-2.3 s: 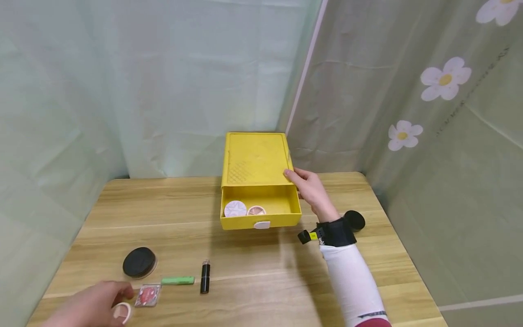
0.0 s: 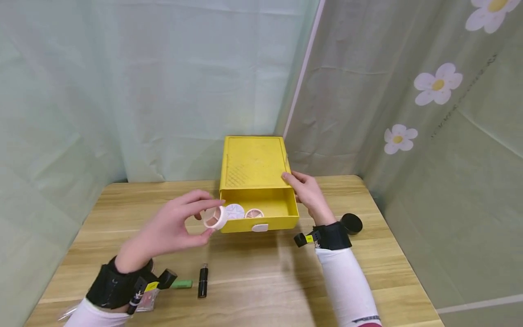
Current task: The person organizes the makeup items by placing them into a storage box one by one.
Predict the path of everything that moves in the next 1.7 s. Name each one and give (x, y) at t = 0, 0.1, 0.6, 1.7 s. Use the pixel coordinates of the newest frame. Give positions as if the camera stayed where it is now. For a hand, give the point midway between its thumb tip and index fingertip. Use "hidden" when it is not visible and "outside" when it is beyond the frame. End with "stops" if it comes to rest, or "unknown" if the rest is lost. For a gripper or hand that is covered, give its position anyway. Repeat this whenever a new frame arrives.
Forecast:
round white concealer palette: (215, 217) (224, 211) (251, 199) (271, 205)
left hand: (209, 218) (217, 213) (246, 204) (264, 210)

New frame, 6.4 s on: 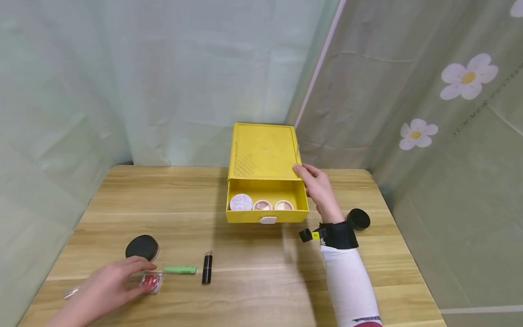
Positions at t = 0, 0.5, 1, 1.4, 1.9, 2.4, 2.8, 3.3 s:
clear square case of red makeup: (151, 282) (150, 284) (150, 284) (150, 284) (151, 281) (153, 272) (168, 249) (204, 210)
left hand: (145, 282) (146, 292) (139, 297) (138, 297) (141, 294) (149, 276) (164, 250) (198, 211)

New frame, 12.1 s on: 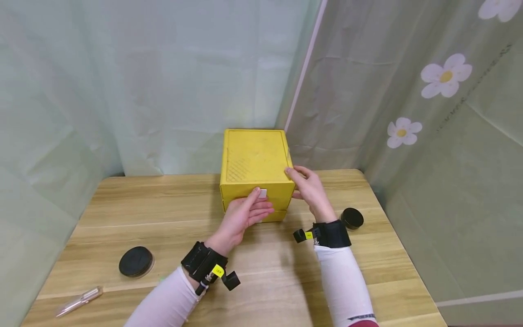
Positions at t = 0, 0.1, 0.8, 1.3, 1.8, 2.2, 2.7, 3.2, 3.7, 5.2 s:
yellow drawer with white handle: (274, 205) (274, 205) (274, 205) (257, 205) (257, 205) (257, 206) (257, 206) (257, 208) (257, 210) (259, 223)
left hand: (255, 195) (255, 196) (254, 212) (253, 207) (253, 208) (253, 209) (253, 209) (253, 210) (253, 214) (255, 235)

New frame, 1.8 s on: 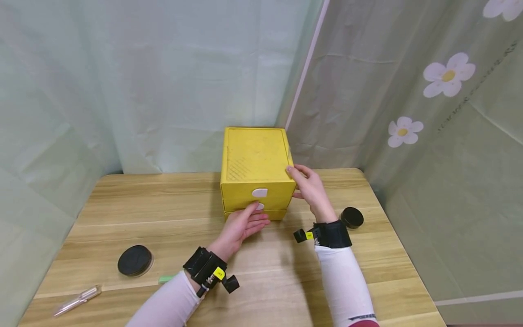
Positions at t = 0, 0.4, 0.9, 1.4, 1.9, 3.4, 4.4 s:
yellow drawer with white handle: (257, 204) (257, 205) (257, 205) (257, 207) (257, 210) (259, 223) (259, 224)
left hand: (253, 208) (253, 208) (253, 209) (253, 209) (253, 214) (255, 235) (255, 238)

